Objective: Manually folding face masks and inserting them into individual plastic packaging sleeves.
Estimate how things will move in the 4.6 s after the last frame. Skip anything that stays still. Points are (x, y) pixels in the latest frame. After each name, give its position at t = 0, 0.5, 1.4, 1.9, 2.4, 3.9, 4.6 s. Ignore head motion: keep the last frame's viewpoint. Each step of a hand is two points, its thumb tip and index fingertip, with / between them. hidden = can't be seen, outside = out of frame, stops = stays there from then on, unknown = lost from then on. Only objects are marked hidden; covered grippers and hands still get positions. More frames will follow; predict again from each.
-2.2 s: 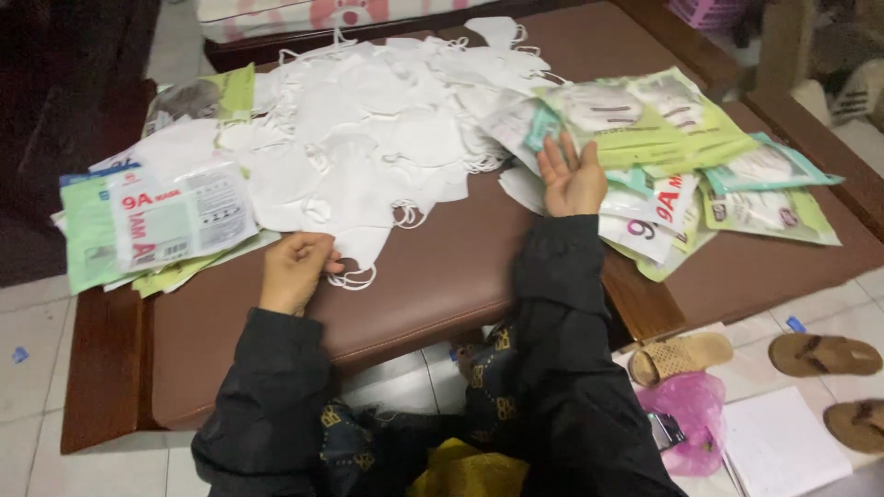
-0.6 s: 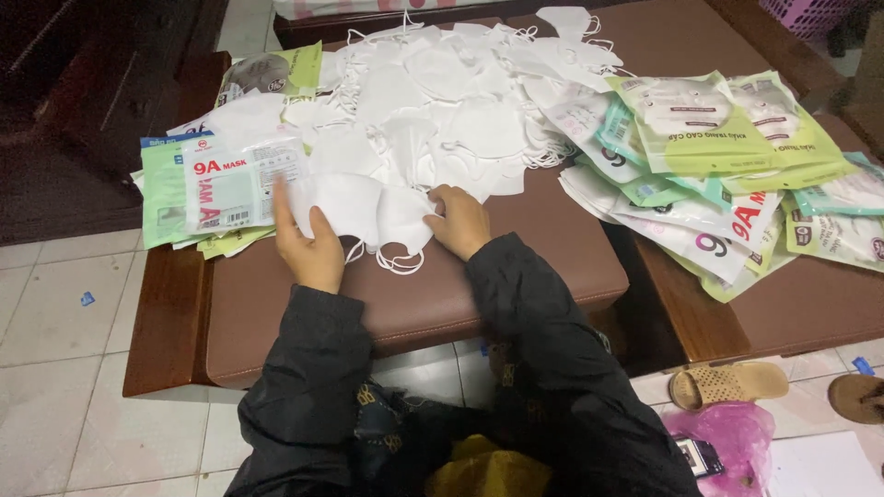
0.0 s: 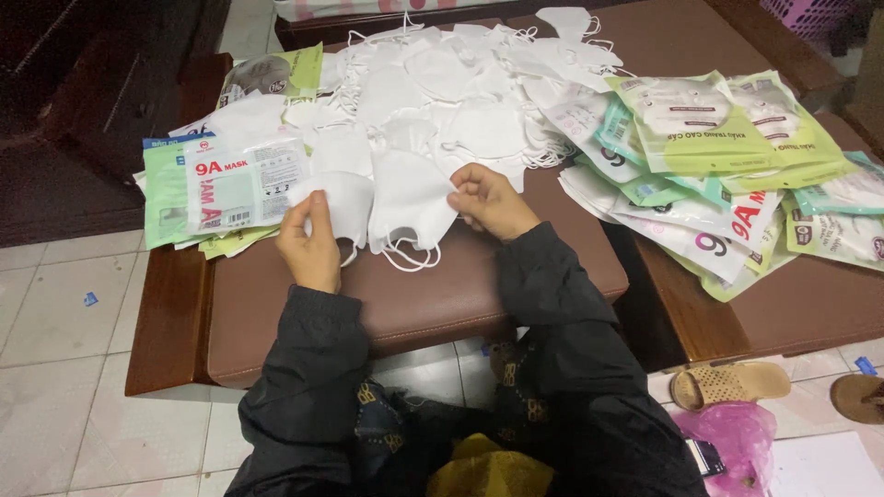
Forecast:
stack of white masks: (340, 207) (350, 217) (376, 216) (337, 204) (341, 204) (382, 226) (372, 223)
white folded mask: (412, 202) (403, 217) hidden hidden hidden hidden hidden
white folded mask: hidden hidden (479, 175) (473, 177) (433, 226) hidden hidden
white folded mask: hidden hidden hidden (483, 128) (483, 128) (482, 133) (433, 216)
left hand: (319, 197)/(325, 195) (325, 208)/(317, 199) (350, 204)/(347, 200) (306, 201)/(306, 192) (309, 203)/(309, 192) (361, 207)/(359, 208) (352, 202)/(356, 205)
right hand: (447, 199)/(450, 188) (418, 213)/(424, 187) (415, 207)/(413, 202) (467, 198)/(472, 175) (460, 241)/(458, 224) (497, 191)/(488, 171) (457, 197)/(453, 181)

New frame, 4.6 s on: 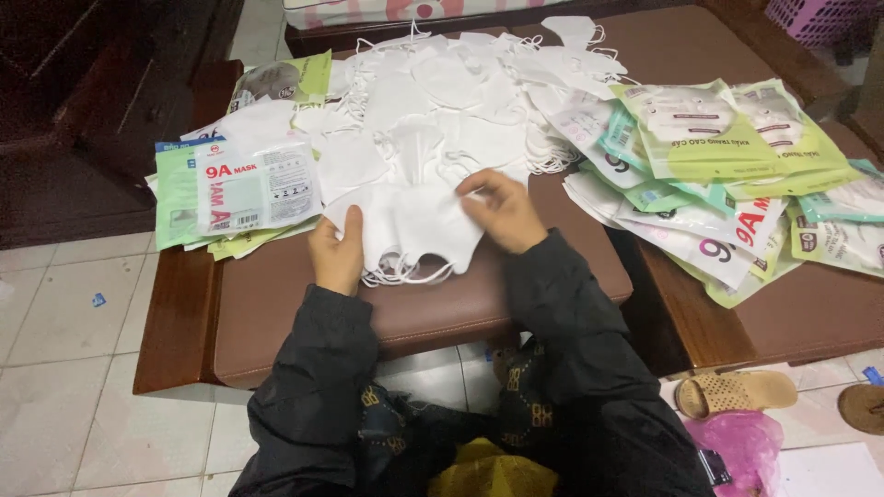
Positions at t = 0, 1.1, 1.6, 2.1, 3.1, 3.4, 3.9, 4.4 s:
stack of white masks: (376, 228) (395, 226) (403, 234) (413, 242) (412, 230) (391, 219) (379, 224) (385, 230)
white folded mask: (495, 145) (494, 150) (424, 228) hidden hidden hidden hidden hidden
white folded mask: hidden hidden hidden hidden (487, 152) (482, 161) (439, 174) (413, 212)
left hand: (357, 207)/(361, 210) (373, 211)/(362, 209) (388, 205)/(381, 205) (408, 230)/(361, 180) (408, 235)/(408, 213) (380, 224)/(375, 202) (367, 208)/(370, 206) (377, 218)/(378, 215)
right hand: (460, 203)/(457, 187) (518, 152)/(512, 140) (441, 210)/(440, 182) (423, 223)/(427, 196) (453, 193)/(453, 182) (473, 197)/(470, 178) (451, 198)/(447, 189) (447, 210)/(452, 193)

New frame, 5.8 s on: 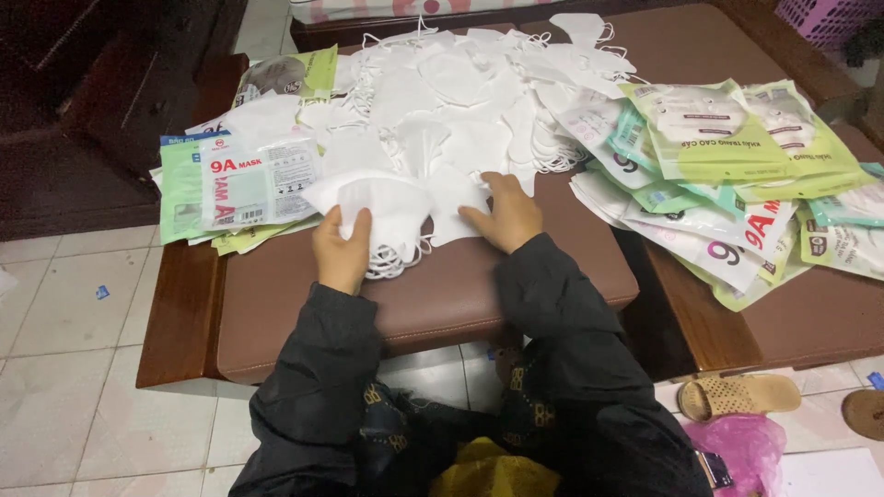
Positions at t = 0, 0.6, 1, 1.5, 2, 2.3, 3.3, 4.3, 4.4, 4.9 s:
stack of white masks: (376, 221) (352, 203) (377, 219) (265, 189) (250, 191) (283, 198) (276, 194) (403, 246) (415, 244) (426, 220)
white folded mask: (457, 202) (453, 200) (398, 208) hidden hidden hidden hidden hidden hidden hidden
white folded mask: hidden hidden hidden (362, 153) (373, 139) (355, 158) hidden hidden hidden hidden
left hand: (372, 210)/(361, 206) (341, 205)/(344, 195) (362, 208)/(355, 210) (229, 192)/(236, 188) (235, 194)/(226, 188) (268, 193)/(279, 188) (266, 208)/(259, 192) (389, 218)/(369, 190) (384, 216)/(379, 190) (434, 268)/(411, 203)
right hand: (464, 209)/(482, 181) (480, 181)/(480, 175) (442, 204)/(442, 195) (390, 190)/(379, 178) (413, 128)/(399, 121) (389, 147)/(382, 143) (424, 178)/(407, 169) (434, 241)/(421, 219) (443, 240)/(431, 214) (447, 252)/(450, 207)

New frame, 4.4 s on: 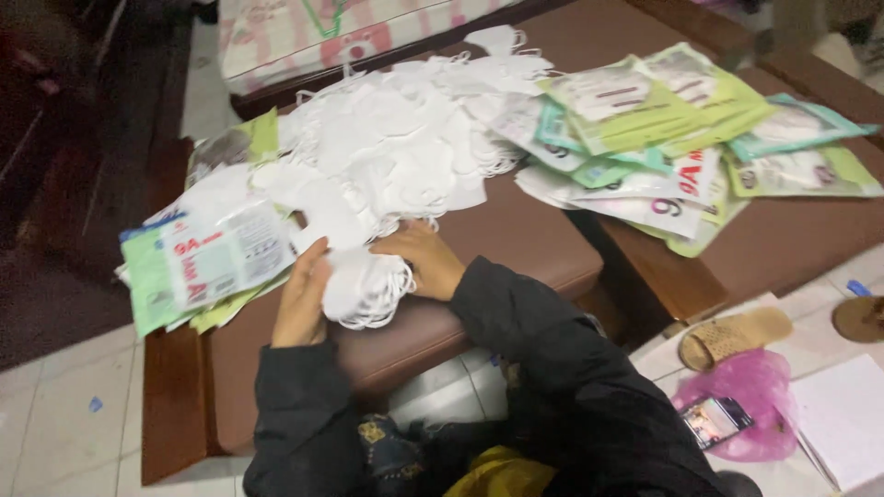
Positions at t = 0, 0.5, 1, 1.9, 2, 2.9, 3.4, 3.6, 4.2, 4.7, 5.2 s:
stack of white masks: (362, 283) (370, 258) (370, 260) (375, 271) (375, 274) (325, 184) (327, 183) (331, 185) (331, 182) stops
left hand: (325, 265)/(319, 242) (387, 300)/(352, 246) (386, 289)/(362, 264) (396, 268)/(371, 250) (392, 263)/(363, 245) (316, 176)/(330, 162) (317, 175)/(328, 157) (321, 177)/(330, 157) (321, 173)/(329, 157) stops
right hand: (387, 272)/(369, 252) (398, 281)/(391, 240) (400, 283)/(387, 242) (403, 274)/(399, 263) (403, 276)/(398, 263) (357, 179)/(351, 162) (370, 176)/(363, 158) (373, 170)/(366, 148) (368, 168)/(363, 154) (367, 172)/(363, 152) (371, 165)/(370, 133)

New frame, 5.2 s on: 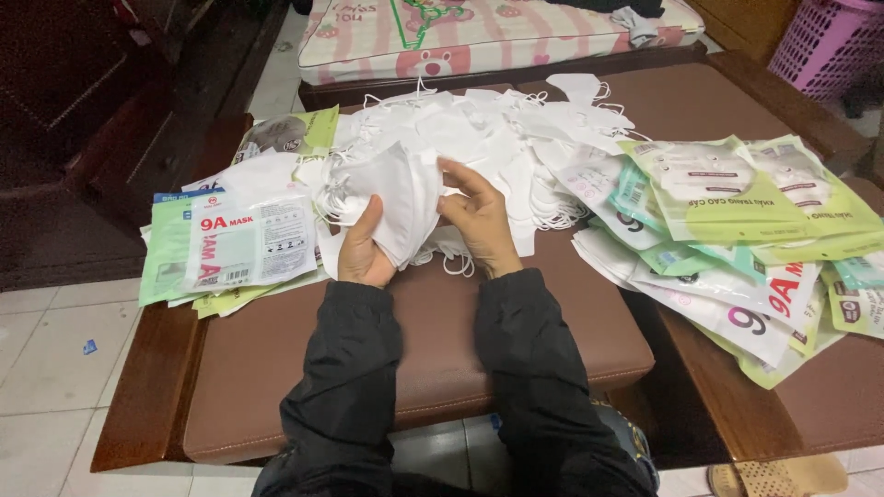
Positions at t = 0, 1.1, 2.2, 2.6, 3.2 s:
right hand: (434, 197)/(441, 163) (423, 215)/(433, 168) (428, 204)/(426, 181) (431, 203)/(433, 173) (429, 208)/(427, 184)

